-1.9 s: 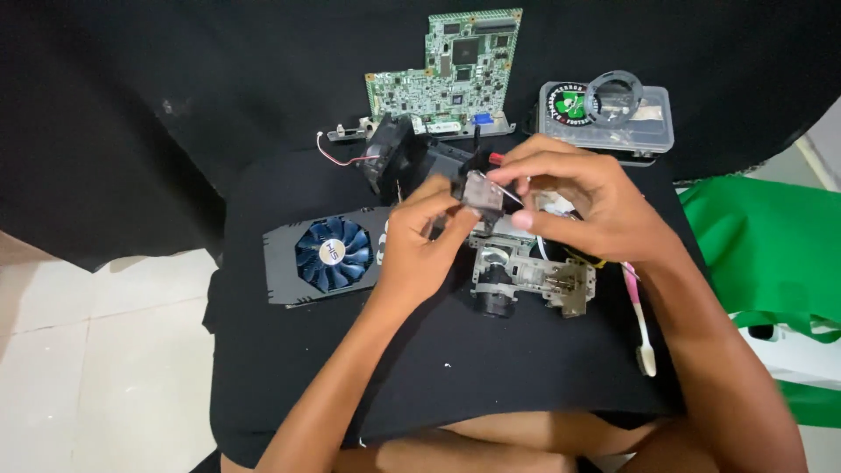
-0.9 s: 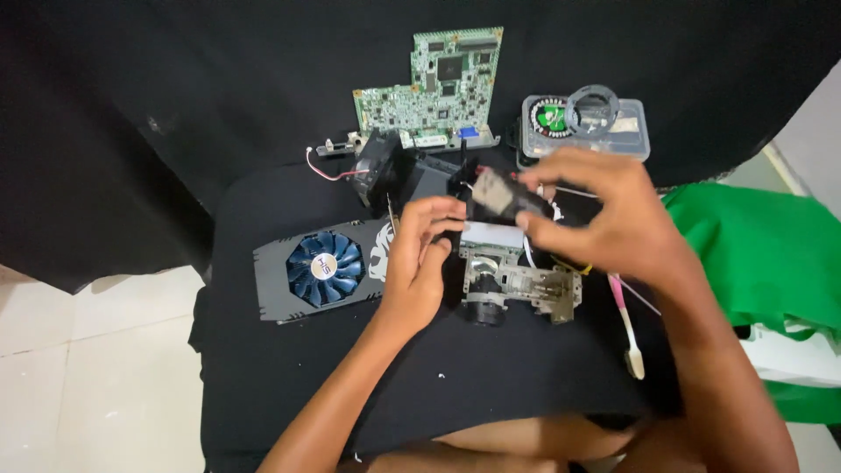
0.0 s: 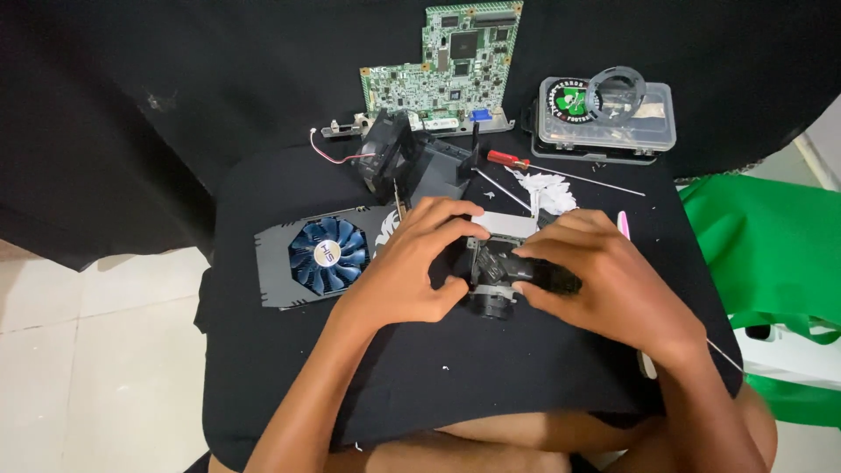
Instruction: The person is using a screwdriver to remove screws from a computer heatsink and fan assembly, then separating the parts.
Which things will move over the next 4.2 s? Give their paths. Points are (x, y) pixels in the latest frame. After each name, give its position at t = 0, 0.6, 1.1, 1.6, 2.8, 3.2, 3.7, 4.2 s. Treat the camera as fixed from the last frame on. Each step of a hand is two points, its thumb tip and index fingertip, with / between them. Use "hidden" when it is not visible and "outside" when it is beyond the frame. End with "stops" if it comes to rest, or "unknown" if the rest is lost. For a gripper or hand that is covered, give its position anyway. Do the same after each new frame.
black plastic cover piece: (510, 268) (507, 269) (512, 272) (509, 269) (527, 272) stops
metal lens assembly with heatsink: (515, 275) (516, 276) (521, 274) (522, 272) (540, 271) stops
left hand: (456, 277)/(483, 244) (489, 279)/(493, 247) (498, 282)/(495, 241) (497, 278)/(493, 250) (510, 266)/(510, 240) (528, 300)/(518, 272) (536, 315)/(519, 278) (533, 312)/(514, 277)
right hand: (517, 290)/(518, 262) (536, 286)/(523, 260) (542, 289)/(542, 281) (543, 287)/(544, 283) (619, 220)/(601, 215) (608, 237)/(607, 230) (621, 181)/(598, 176) (609, 179)/(599, 172)

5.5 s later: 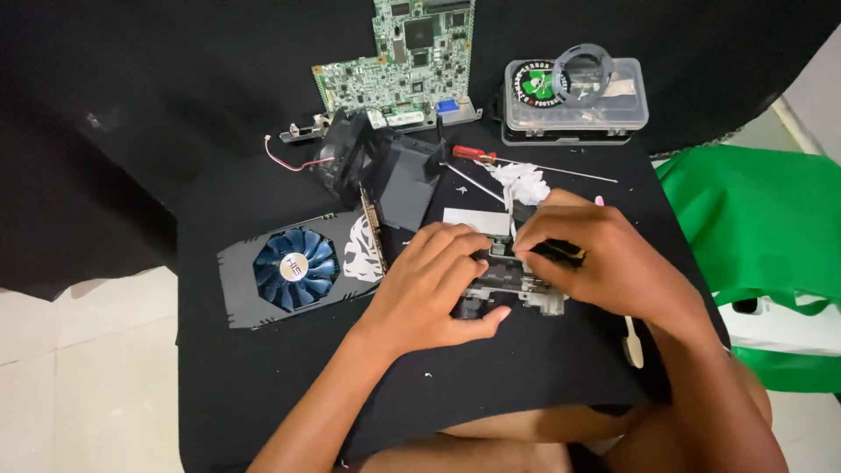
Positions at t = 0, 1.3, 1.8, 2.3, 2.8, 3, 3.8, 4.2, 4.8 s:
long screwdriver with clear and red handle: (588, 237) (588, 237) (588, 237) (581, 240) (744, 164) (754, 212) (721, 181) (718, 182) (654, 194)
left hand: (503, 305)/(482, 273) (505, 305)/(474, 273) (506, 308)/(475, 273) (506, 307)/(476, 274) (506, 302)/(507, 267) (506, 302)/(497, 258) (503, 299)/(497, 269) stops
right hand: (524, 257)/(518, 261) (519, 268)/(507, 267) (582, 222)/(577, 216) (574, 235)/(570, 235) (746, 170)/(727, 160) outside/(819, 177) (764, 162)/(751, 165) (757, 170)/(760, 165) (680, 185)/(677, 167)

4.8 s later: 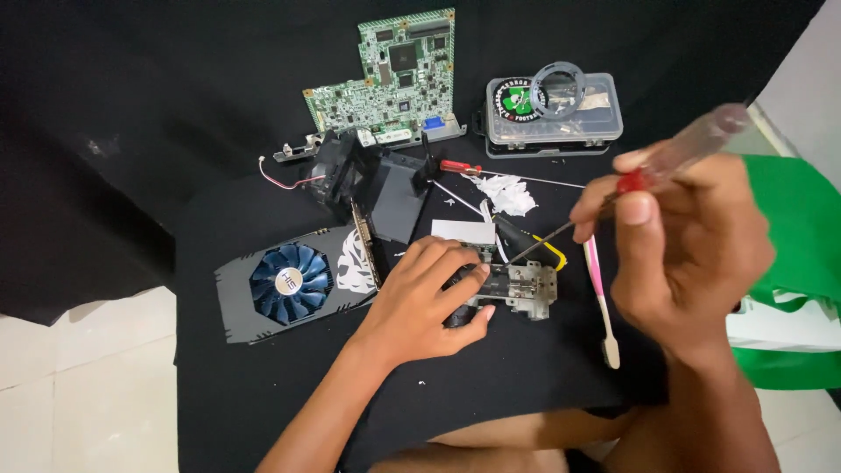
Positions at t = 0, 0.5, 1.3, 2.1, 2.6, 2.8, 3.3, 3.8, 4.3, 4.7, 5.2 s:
black plastic cover piece: (491, 282) (489, 283) (488, 277) (500, 286) (501, 285) (502, 288) (502, 286) (502, 287) (494, 288) (504, 294) (504, 295)
metal lens assembly with heatsink: (499, 280) (500, 281) (512, 282) (514, 283) (510, 284) (511, 284) (511, 283) (511, 286) (512, 291) stops
long screwdriver with clear and red handle: (612, 197) (551, 179) (515, 175) (515, 175) (528, 169) (521, 179) (521, 176) (512, 170) (533, 167) (554, 171) (545, 182)
left hand: (491, 303)/(484, 275) (507, 295)/(497, 256) (507, 262)/(518, 247) (512, 263)/(514, 248) (500, 263)/(527, 249) (514, 268)/(514, 252) (502, 262)/(524, 251) (501, 264)/(524, 258) (517, 276)/(515, 249) (508, 266)/(517, 268) (504, 272)/(522, 270)
right hand: (636, 188)/(634, 172) (541, 171)/(554, 165) (499, 207)/(510, 218) (502, 213)/(516, 229) (508, 225)/(517, 230) (500, 224)/(523, 241) (515, 228)/(518, 233) (517, 233)/(486, 213) (518, 232)/(522, 238) (586, 191)/(558, 77) (542, 183)/(556, 94)

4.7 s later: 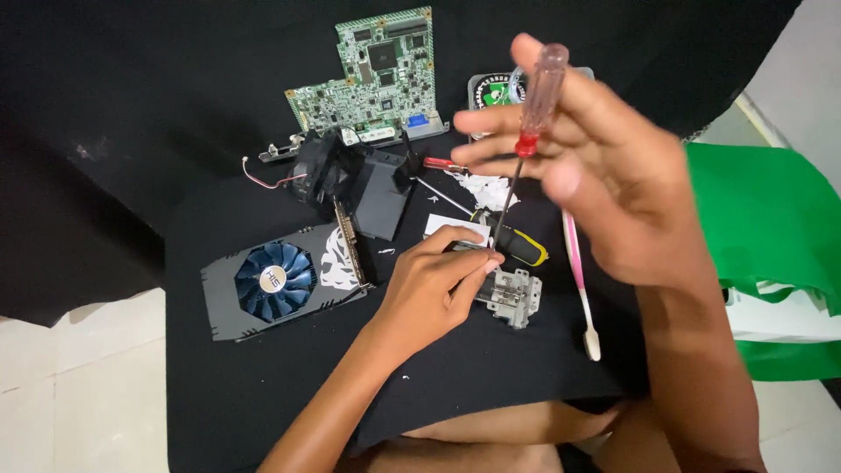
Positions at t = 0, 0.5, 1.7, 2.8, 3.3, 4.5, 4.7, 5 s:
long screwdriver with clear and red handle: (520, 164) (513, 175) (537, 195) (659, 83) (679, 82) (676, 81) (684, 89) (670, 110)
left hand: (487, 260)/(496, 261) (484, 266)/(501, 264) (483, 270)/(502, 264) (489, 272)/(504, 255) (482, 264)/(492, 246) (474, 259)/(479, 231) (464, 246)/(453, 207) (463, 245)/(463, 217)
right hand: (533, 181)/(509, 71) (498, 175)/(506, 87) (555, 182)/(524, 146) (720, 43)/(714, 33) (750, 36)/(740, 27) (750, 37)/(739, 30) (765, 42)/(757, 30) (759, 60)/(744, 36)

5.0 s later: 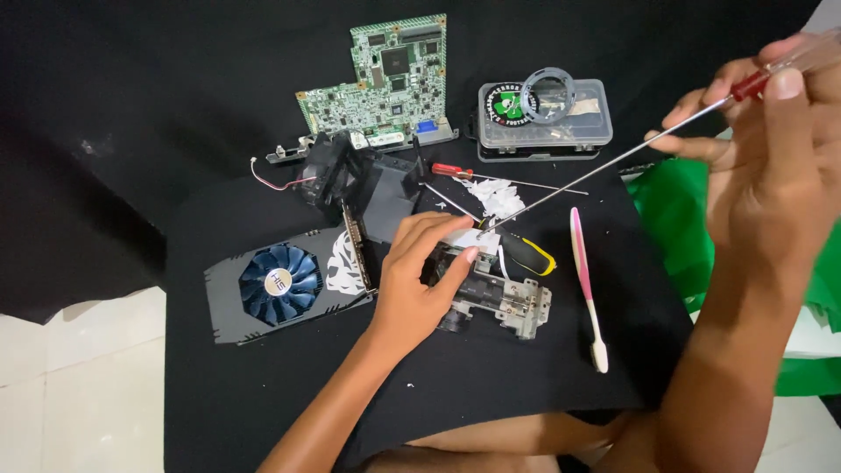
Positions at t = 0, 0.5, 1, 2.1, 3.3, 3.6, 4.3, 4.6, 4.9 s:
long screwdriver with clear and red handle: (686, 122) (668, 126) (665, 128) (706, 168) (623, 193) (618, 201) (550, 198) (550, 200) (543, 189)
left hand: (472, 251)/(473, 222) (472, 250)/(475, 242) (471, 251)/(475, 245) (470, 286)/(500, 264) (466, 308)/(489, 297) (494, 294)/(503, 289) stops
right hand: (779, 76)/(761, 51) (747, 80)/(736, 62) (747, 84)/(732, 64) (810, 139)/(783, 78) (672, 165)/(647, 138) (662, 175)/(643, 138) (516, 261)/(494, 263) (504, 267)/(504, 265) (497, 267)/(506, 264)

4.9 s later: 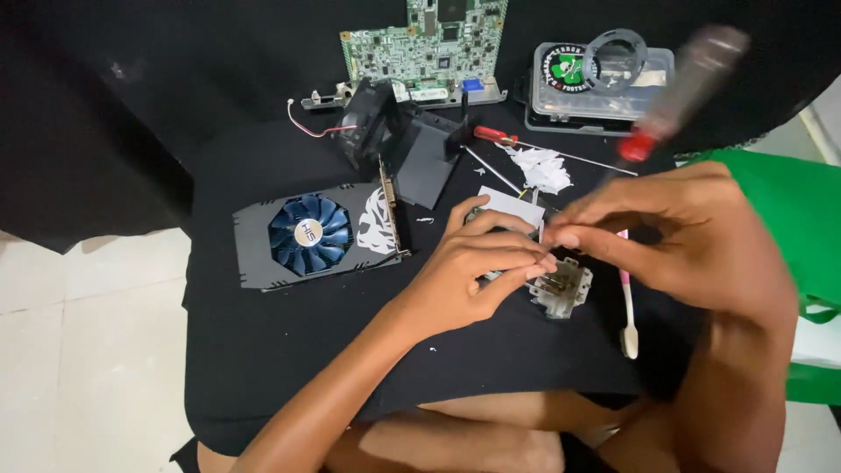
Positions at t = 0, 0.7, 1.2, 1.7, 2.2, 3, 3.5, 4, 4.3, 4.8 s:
long screwdriver with clear and red handle: (624, 162) (613, 187) (611, 181) (616, 195) (606, 194) (652, 178) (622, 173) (618, 187) (637, 172) (643, 180)
left hand: (534, 268)/(553, 270) (540, 272)/(552, 268) (535, 274)/(554, 266) (534, 271)/(556, 268) (538, 272)/(559, 269) (541, 273)/(562, 264) (540, 272)/(559, 264) (534, 272)/(550, 258) (523, 266)/(546, 257) (508, 285)/(545, 263)
right hand: (558, 242)/(566, 240) (552, 255)/(557, 252) (558, 242)/(560, 243) (565, 243)/(558, 244) (562, 253)/(543, 249) (571, 236)/(566, 243) (575, 243)/(542, 215) (564, 250)/(572, 252) (571, 241)/(576, 238) (572, 240)/(581, 237)

